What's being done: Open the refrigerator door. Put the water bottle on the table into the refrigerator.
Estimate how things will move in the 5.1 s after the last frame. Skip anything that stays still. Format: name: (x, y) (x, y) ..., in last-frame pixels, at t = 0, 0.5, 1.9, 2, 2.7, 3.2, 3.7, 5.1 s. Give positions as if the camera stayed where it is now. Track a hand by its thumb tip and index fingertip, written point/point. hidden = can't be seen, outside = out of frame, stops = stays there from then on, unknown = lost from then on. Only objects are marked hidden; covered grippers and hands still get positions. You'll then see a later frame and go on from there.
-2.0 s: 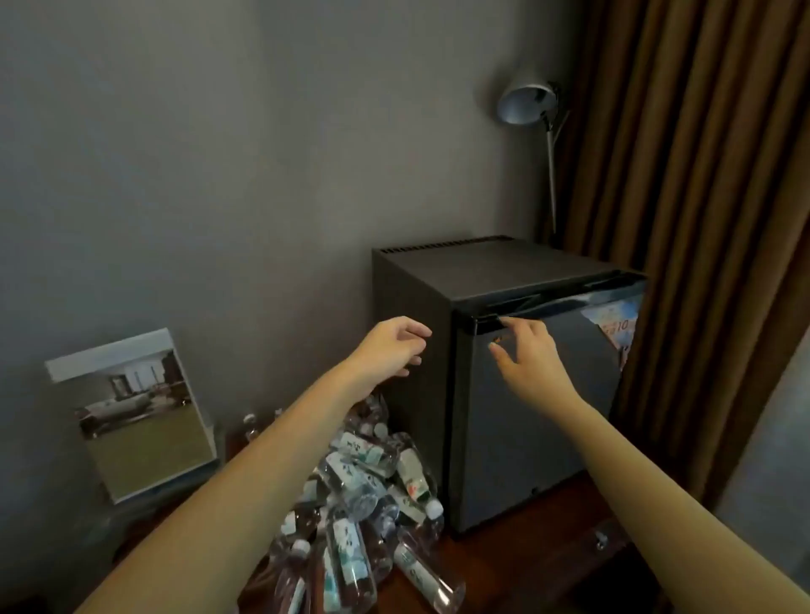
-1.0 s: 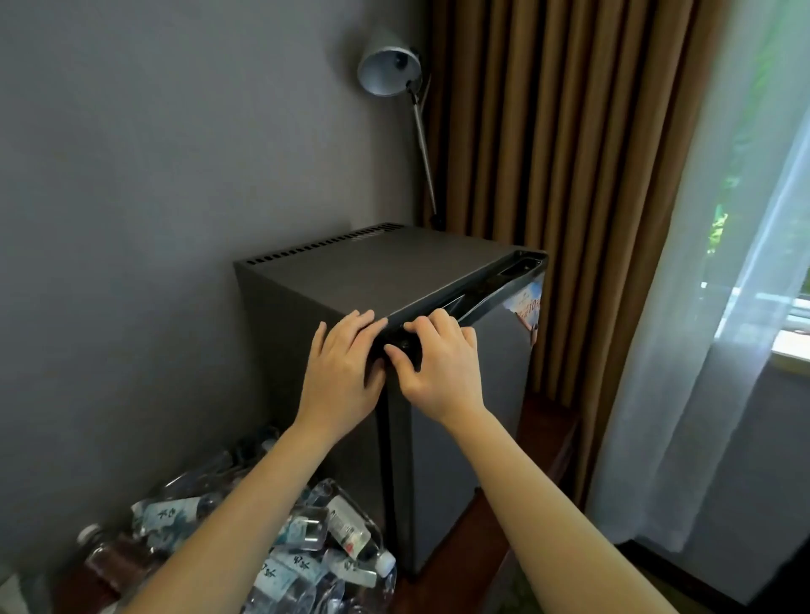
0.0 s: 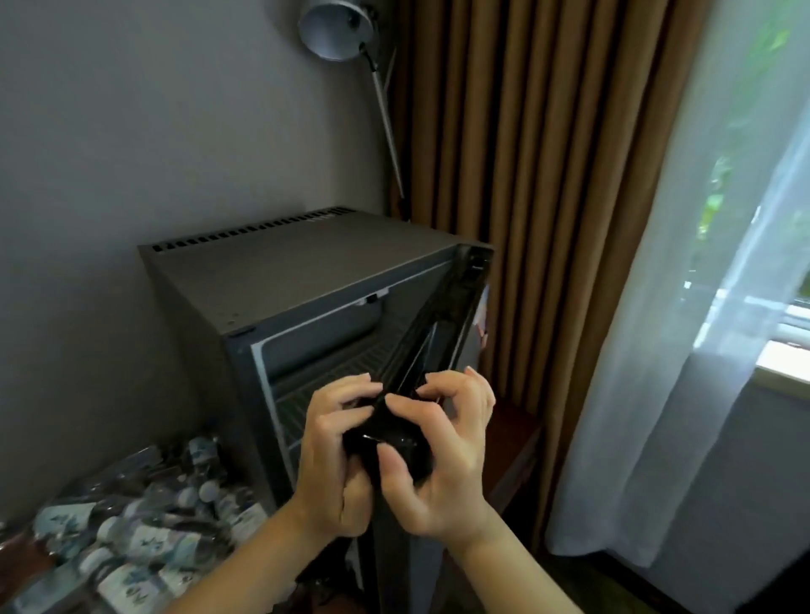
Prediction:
mini fridge door: (430, 424) (580, 443) (600, 351) (518, 340) stops
clear water bottle with white cap: outside outside outside outside outside outside outside (368, 529)
left hand: (372, 432)/(378, 403) (764, 454)/(805, 407) (420, 455)/(424, 435) (387, 488)/(395, 476) outside outside outside (354, 531)/(355, 513)
right hand: (386, 425)/(392, 395) outside (539, 374)/(537, 366) (473, 419)/(469, 412) outside outside/(237, 608) outside/(231, 607) (373, 560)/(351, 484)

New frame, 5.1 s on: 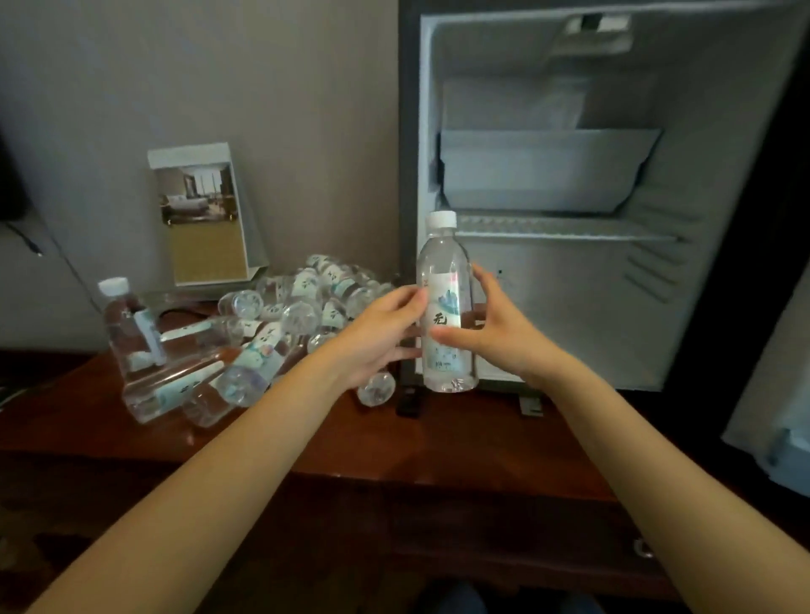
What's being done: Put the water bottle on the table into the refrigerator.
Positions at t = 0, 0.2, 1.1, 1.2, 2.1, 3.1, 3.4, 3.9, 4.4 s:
clear water bottle with white cap: (445, 308) (526, 246) (649, 159) (643, 165) (633, 169) (628, 166) stops
left hand: (430, 295)/(445, 294) (504, 237)/(517, 237) (630, 182)/(626, 162) (621, 198)/(617, 178) (614, 209)/(610, 194) (498, 229)/(521, 216) (581, 207)/(591, 183) (567, 201)/(574, 179) (326, 336)/(351, 322)
right hand: (431, 335)/(457, 263) (502, 272)/(526, 208) (624, 188)/(661, 138) (624, 202)/(645, 160) (595, 216)/(627, 193) (604, 214)/(635, 210) (608, 207)/(636, 202) (601, 215)/(614, 179) (396, 354)/(388, 353)

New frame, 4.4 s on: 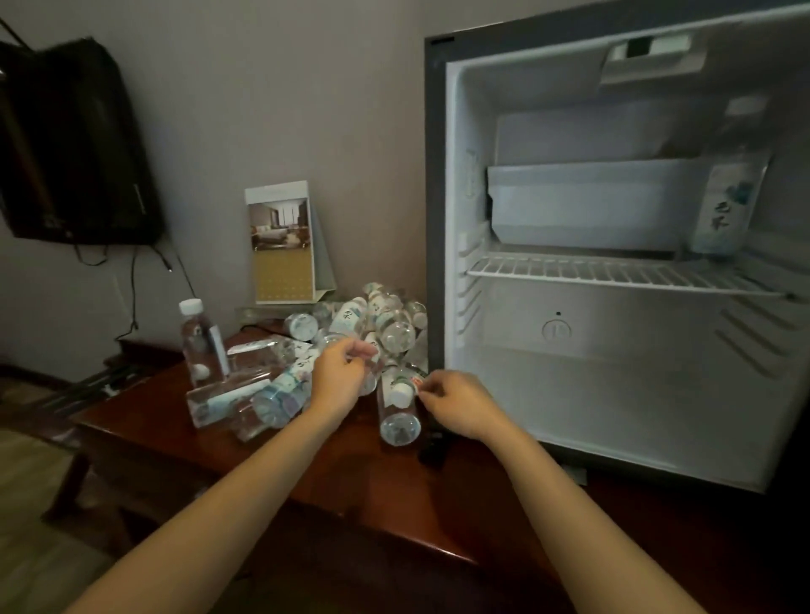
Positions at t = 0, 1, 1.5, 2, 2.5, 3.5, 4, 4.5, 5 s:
clear water bottle with white cap: (402, 384) (392, 364) (392, 346) (424, 338) (467, 296) (662, 192) stops
left hand: (355, 366)/(378, 354) (391, 378)/(398, 341) (416, 385)/(410, 356) (431, 373)/(434, 342) (476, 315)/(482, 292) (655, 213)/(655, 188) (643, 229)/(643, 225) (628, 238)/(629, 223) (389, 298)/(406, 294)
right hand: (422, 392)/(416, 390) (385, 361)/(378, 344) (383, 276)/(393, 288) (444, 253)/(438, 262) (482, 296)/(481, 286) (647, 233)/(660, 200) (653, 238)/(672, 254) (672, 245)/(664, 232) (431, 351)/(418, 347)

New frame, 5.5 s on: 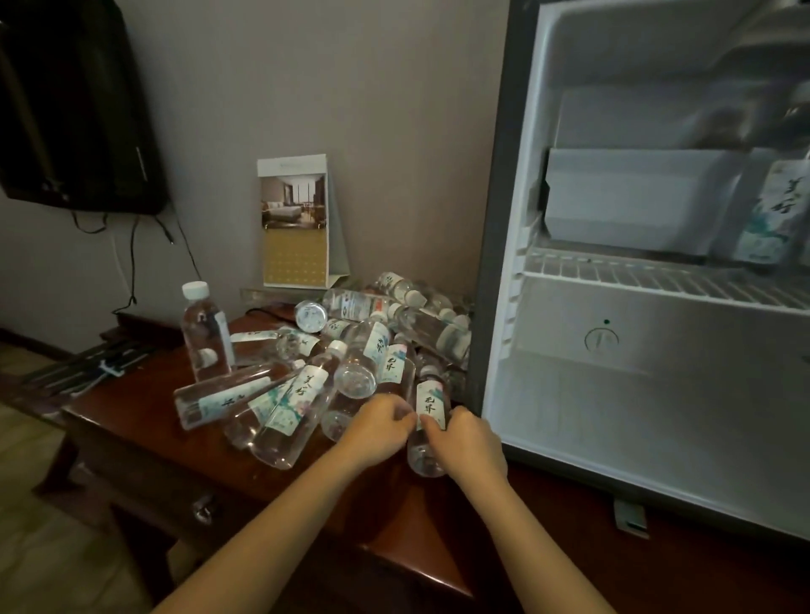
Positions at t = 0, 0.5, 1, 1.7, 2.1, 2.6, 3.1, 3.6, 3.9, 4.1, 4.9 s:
clear water bottle with white cap: (429, 418) (430, 422) (436, 438) (478, 376) (686, 218) (715, 189) (704, 188) (700, 190) (707, 188) stops
clear water bottle with white cap: hidden hidden hidden hidden hidden (444, 349) (444, 349) (444, 349) (444, 349) (444, 349) (425, 376)
left hand: (414, 414)/(418, 421) (424, 423)/(426, 392) (435, 456)/(410, 405) (462, 407)/(456, 355) (640, 289)/(626, 226) (690, 232)/(674, 195) (677, 242)/(667, 214) (676, 238)/(658, 237) (664, 258)/(654, 225) (621, 262)/(630, 243) (404, 416)/(410, 385)
right hand: (423, 411)/(446, 421) (418, 419)/(442, 414) (423, 455)/(458, 426) (460, 434)/(476, 359) (634, 303)/(658, 230) (691, 237)/(709, 184) (683, 235)/(711, 273) (696, 241)/(702, 261) (725, 249)/(712, 243) (683, 262)/(673, 252) (430, 413)/(440, 392)

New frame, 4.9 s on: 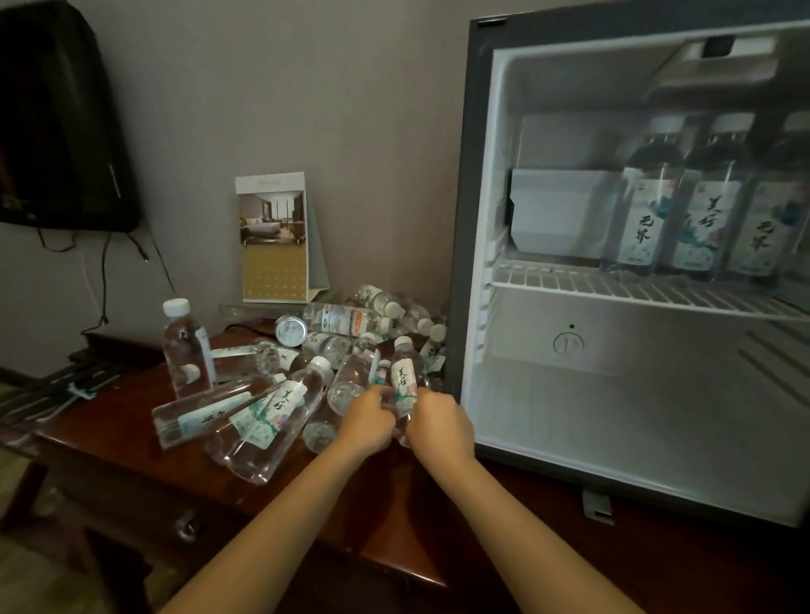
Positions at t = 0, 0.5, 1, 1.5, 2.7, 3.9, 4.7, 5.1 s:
clear water bottle with white cap: (405, 384) (404, 398) (424, 433) (514, 307) (580, 203) (588, 201) stops
clear water bottle with white cap: (278, 417) (278, 417) (278, 417) (278, 417) (278, 417) hidden (291, 444) (296, 437)
left hand: (386, 423)/(391, 393) (371, 423)/(387, 396) (411, 417)/(401, 402) (528, 339)/(527, 304) (572, 232)/(576, 223) (320, 325)/(332, 324) (296, 438)/(301, 433) (294, 442)/(289, 420)
right hand: (411, 419)/(420, 399) (383, 423)/(428, 389) (417, 448)/(438, 415) (495, 379)/(522, 322) (580, 253)/(595, 267) (413, 339)/(407, 354) (273, 451)/(280, 451) (277, 487)/(280, 446)

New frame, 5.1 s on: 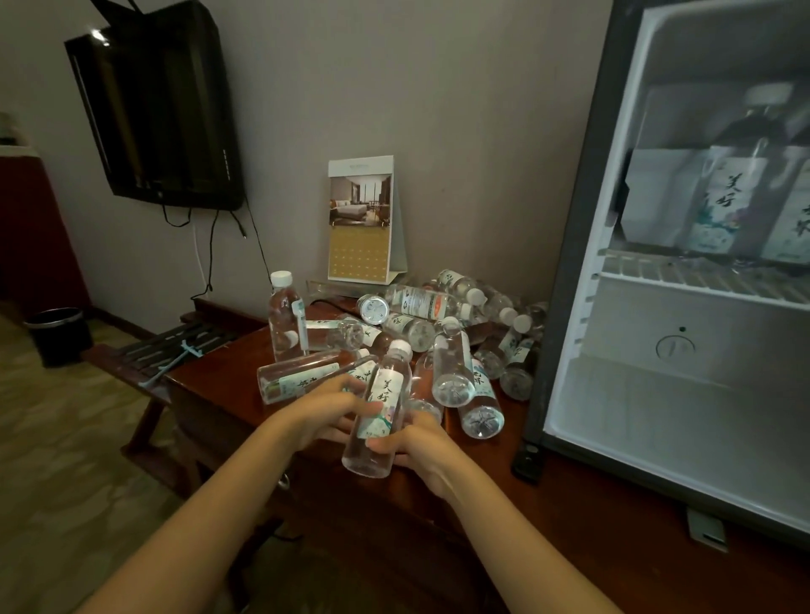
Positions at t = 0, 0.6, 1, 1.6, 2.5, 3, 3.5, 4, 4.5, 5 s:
clear water bottle with white cap: (380, 409) (467, 367) (630, 226) (684, 187) (673, 179) (667, 176) (666, 184) stops
clear water bottle with white cap: (452, 365) (452, 365) (452, 365) (452, 365) (452, 365) (452, 365) (452, 365) (443, 371) (433, 373) (455, 394)
left hand: (383, 413)/(376, 392) (491, 388)/(471, 335) (680, 272)/(634, 208) (700, 214)/(677, 178) (680, 212)/(650, 157) (677, 232)/(635, 182) (605, 315)/(634, 305) (464, 398)/(423, 369) (443, 402)/(419, 380) (467, 426)/(464, 413)
right hand: (367, 452)/(369, 415) (465, 397)/(466, 336) (627, 290)/(651, 233) (676, 240)/(689, 200) (684, 249)/(685, 210) (674, 264)/(676, 212) (681, 296)/(668, 282) (487, 401)/(482, 377) (458, 409)/(439, 387) (450, 419)/(462, 369)

